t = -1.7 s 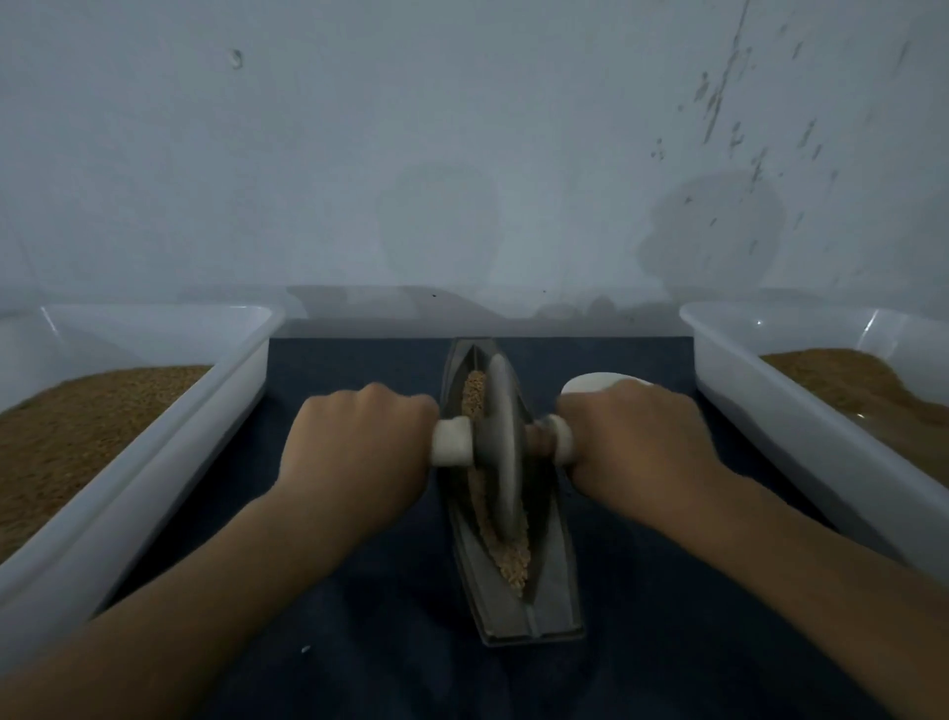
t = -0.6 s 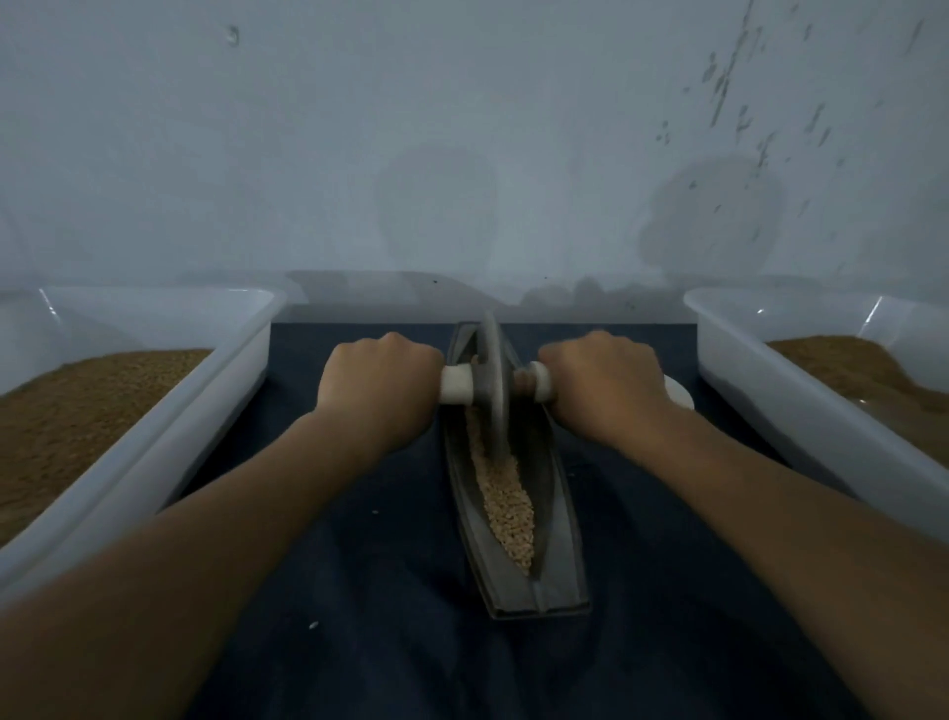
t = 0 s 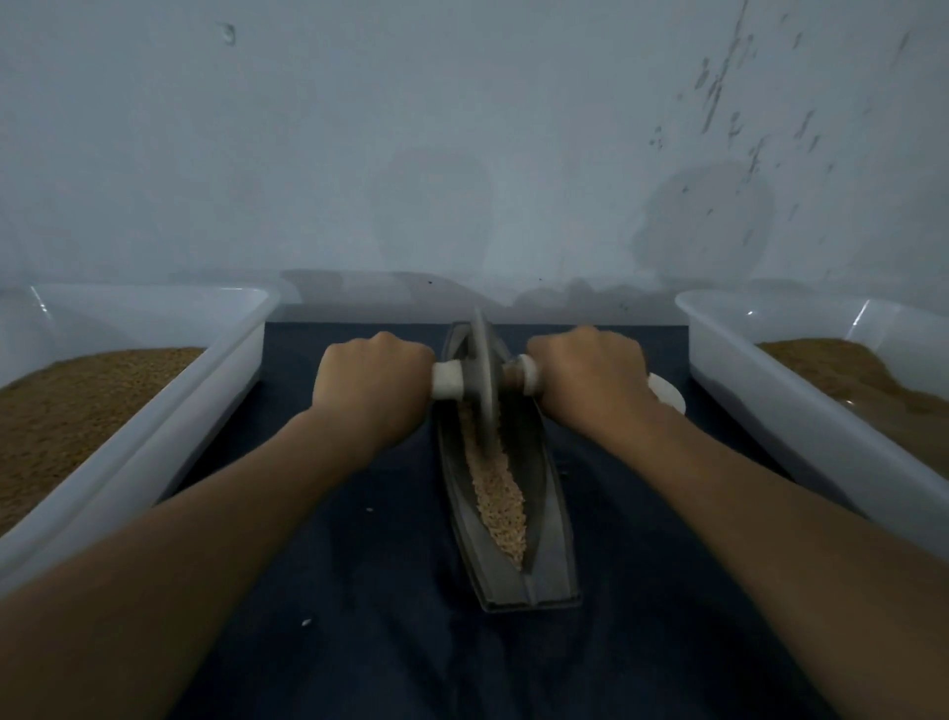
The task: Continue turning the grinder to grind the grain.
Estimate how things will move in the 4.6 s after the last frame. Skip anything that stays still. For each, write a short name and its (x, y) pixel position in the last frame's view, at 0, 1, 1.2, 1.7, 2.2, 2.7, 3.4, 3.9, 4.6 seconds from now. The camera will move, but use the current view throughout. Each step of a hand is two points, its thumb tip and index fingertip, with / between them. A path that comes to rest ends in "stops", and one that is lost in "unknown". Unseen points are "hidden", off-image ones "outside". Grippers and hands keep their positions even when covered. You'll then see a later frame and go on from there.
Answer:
metal grinding wheel with handles: (485, 379) (497, 401) (484, 371) (489, 374) (501, 405) (512, 442) (501, 405) (509, 437) (504, 419)
left hand: (414, 381)/(414, 374) (410, 407)/(409, 398) (414, 374)/(415, 368) (417, 378)/(418, 371) (417, 405)/(416, 393) (395, 453)/(403, 421) (415, 406)/(415, 396) (399, 447)/(405, 428) (406, 429)/(410, 414)
right hand: (540, 376)/(545, 371) (557, 408)/(570, 403) (537, 371)/(543, 366) (539, 378)/(548, 374) (560, 417)/(577, 415) (582, 440)/(598, 436) (559, 414)/(572, 407) (584, 451)/(601, 435) (575, 431)/(588, 424)

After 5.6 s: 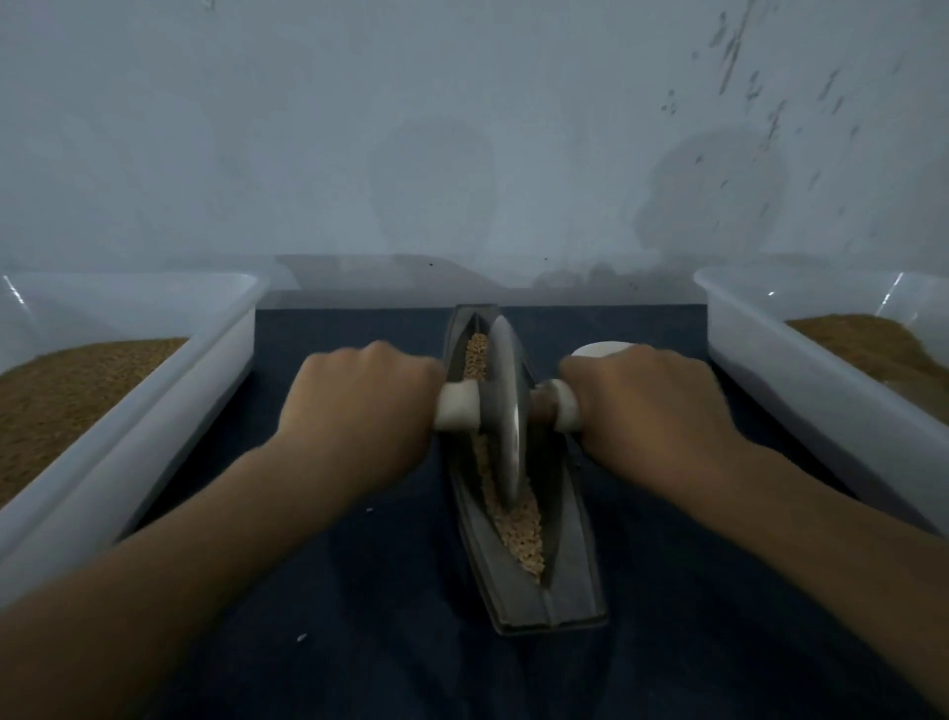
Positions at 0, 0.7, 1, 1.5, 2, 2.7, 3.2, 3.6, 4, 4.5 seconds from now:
metal grinding wheel with handles: (507, 405) (516, 429) (500, 358) (506, 397) (523, 434) (514, 414) (522, 433) (497, 386) (507, 365) (518, 416)
left hand: (415, 415)/(411, 401) (401, 444)/(402, 417) (422, 356)/(422, 349) (411, 392)/(407, 382) (392, 450)/(399, 418) (406, 409)/(406, 396) (395, 451)/(400, 418) (414, 395)/(409, 390) (426, 361)/(423, 354) (406, 414)/(408, 396)
right hand: (584, 413)/(595, 406) (602, 426)/(615, 414) (555, 363)/(566, 363) (573, 391)/(582, 383) (611, 446)/(630, 425) (590, 411)/(605, 406) (615, 435)/(639, 422) (575, 388)/(579, 378) (571, 379)/(578, 379) (594, 407)/(606, 405)

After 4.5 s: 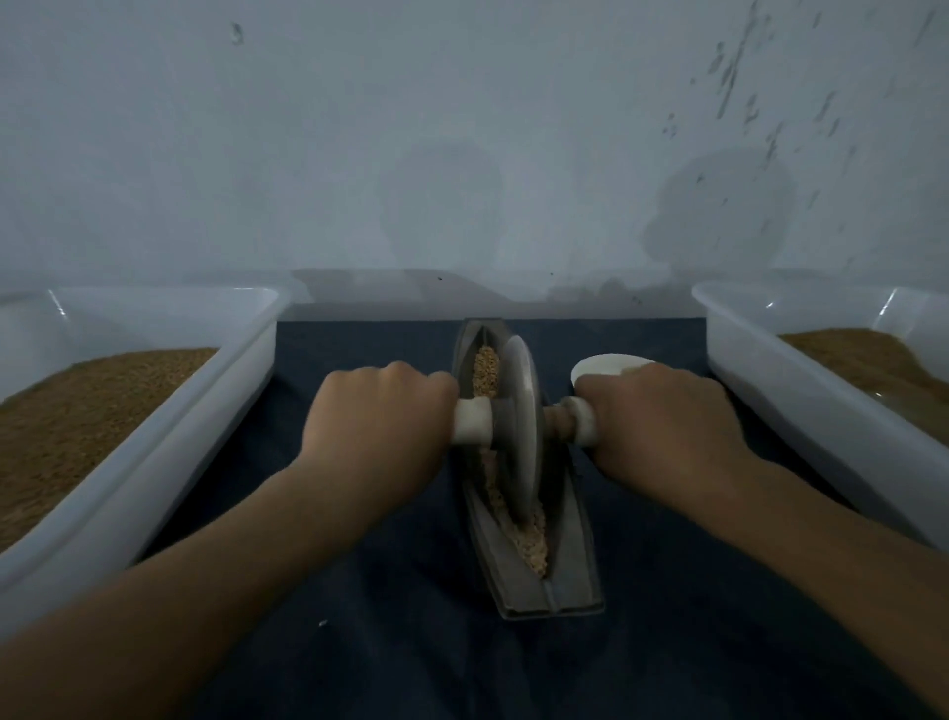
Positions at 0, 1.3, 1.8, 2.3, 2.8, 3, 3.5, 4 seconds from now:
metal grinding wheel with handles: (522, 423) (497, 369) (509, 408) (528, 442) (518, 436) (510, 414) (521, 443) (507, 439)
left hand: (418, 421)/(420, 404) (430, 372)/(427, 366) (419, 410)/(416, 399) (399, 457)/(408, 432) (410, 459)/(409, 429) (420, 422)/(416, 403) (398, 466)/(404, 435) (403, 462)/(400, 441)
right hand: (595, 416)/(605, 413) (563, 373)/(562, 364) (585, 405)/(588, 395) (627, 456)/(636, 442) (609, 429)/(615, 417) (582, 408)/(586, 396) (610, 438)/(621, 426) (608, 431)/(617, 422)

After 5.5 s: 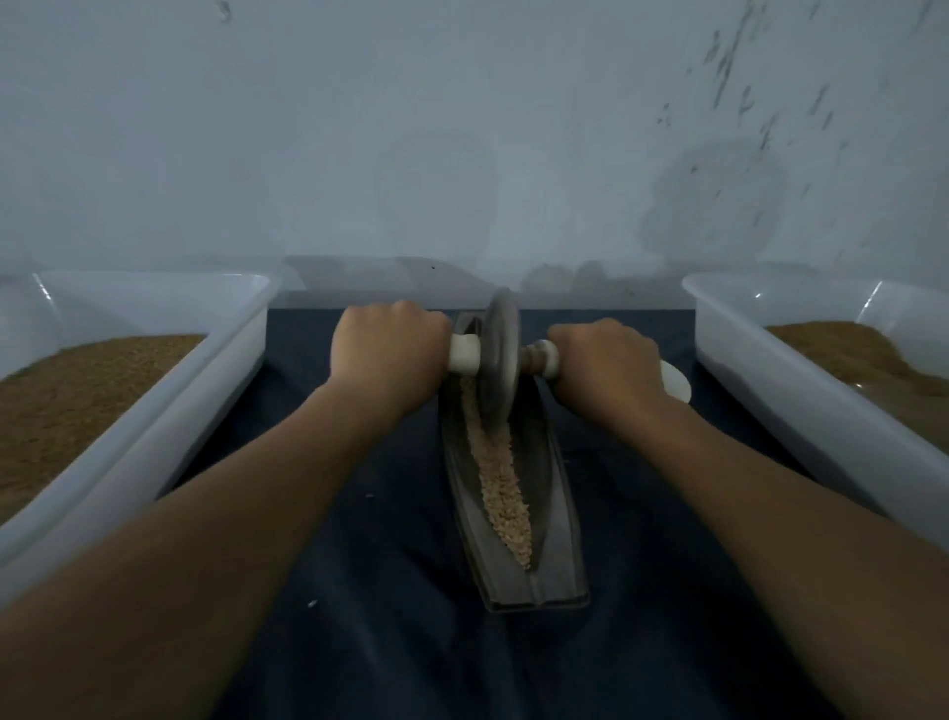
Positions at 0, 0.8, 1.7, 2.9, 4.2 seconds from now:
metal grinding wheel with handles: (503, 356) (507, 417) (501, 382) (502, 405) (481, 355)
left hand: (425, 346)/(421, 343) (408, 432)/(407, 413) (415, 381)/(415, 370) (409, 406)/(406, 389) (422, 357)/(419, 350)
right hand: (562, 370)/(566, 368) (591, 413)/(605, 413) (573, 389)/(579, 382) (584, 404)/(580, 392) (557, 357)/(561, 352)

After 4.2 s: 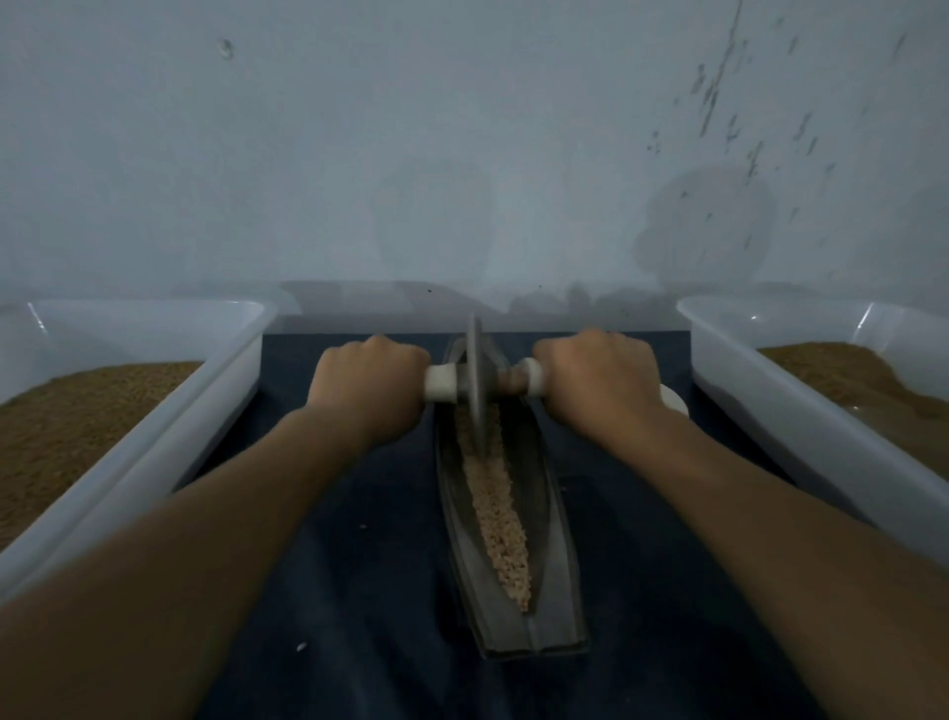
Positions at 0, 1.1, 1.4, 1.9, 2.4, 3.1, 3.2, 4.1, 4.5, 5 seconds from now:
metal grinding wheel with handles: (477, 382) (503, 431) (496, 421) (486, 380) (486, 384) (497, 382) (498, 425) (497, 411) (507, 442) (498, 415)
left hand: (418, 384)/(415, 377) (401, 433)/(395, 425) (405, 431)/(396, 424) (413, 385)/(408, 382) (413, 387)/(406, 386) (412, 384)/(407, 381) (401, 436)/(394, 427) (402, 413)/(398, 411) (391, 452)/(392, 439) (404, 415)/(400, 411)
right hand: (554, 383)/(558, 378) (585, 428)/(590, 422) (580, 421)/(586, 416) (564, 390)/(565, 386) (557, 390)/(558, 384) (568, 398)/(571, 395) (587, 420)/(588, 419) (574, 410)/(581, 407) (599, 452)/(608, 445) (578, 423)/(586, 420)

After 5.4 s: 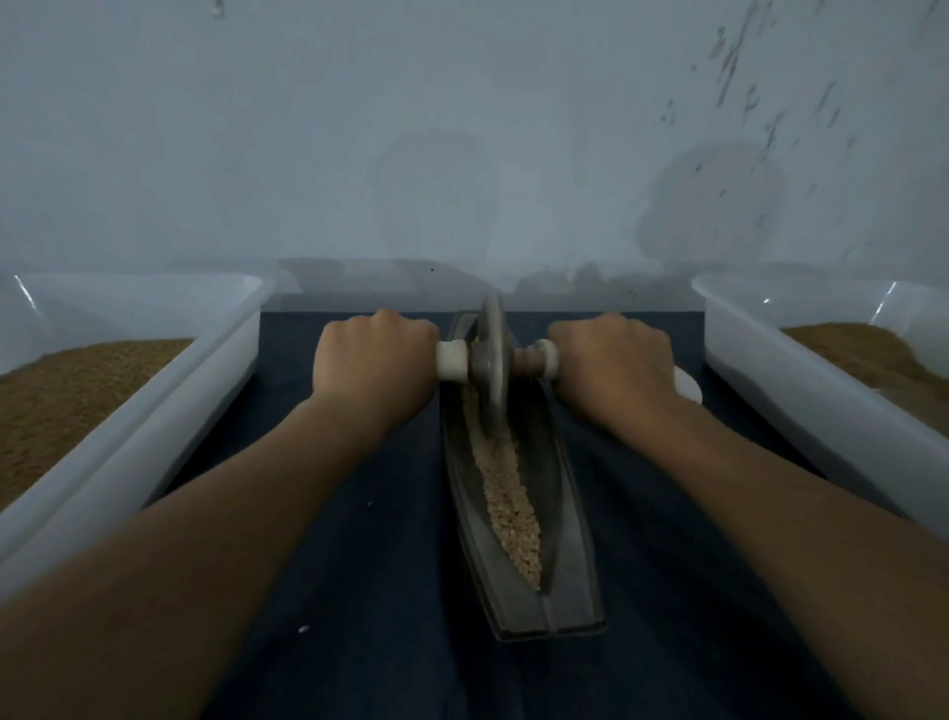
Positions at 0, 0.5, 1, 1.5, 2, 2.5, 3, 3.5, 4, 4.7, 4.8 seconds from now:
metal grinding wheel with handles: (495, 361) (515, 413) (518, 425) (509, 382) (485, 354) (495, 353) (496, 376) (512, 417) (508, 417) (518, 442) (522, 436)
left hand: (416, 359)/(410, 361) (404, 414)/(402, 402) (399, 441)/(402, 413) (415, 392)/(413, 374) (423, 364)/(411, 352) (420, 353)/(415, 349) (412, 387)/(401, 381) (401, 430)/(403, 406) (405, 437)/(405, 410) (396, 462)/(398, 433) (398, 459)/(402, 426)
right hand: (559, 372)/(572, 369) (596, 417)/(609, 410) (611, 431)/(620, 419) (579, 399)/(595, 400) (545, 354)/(556, 351) (547, 366)/(563, 363) (563, 385)/(571, 377) (594, 422)/(608, 408) (595, 428)/(605, 414) (618, 445)/(627, 434) (617, 447)/(624, 430)

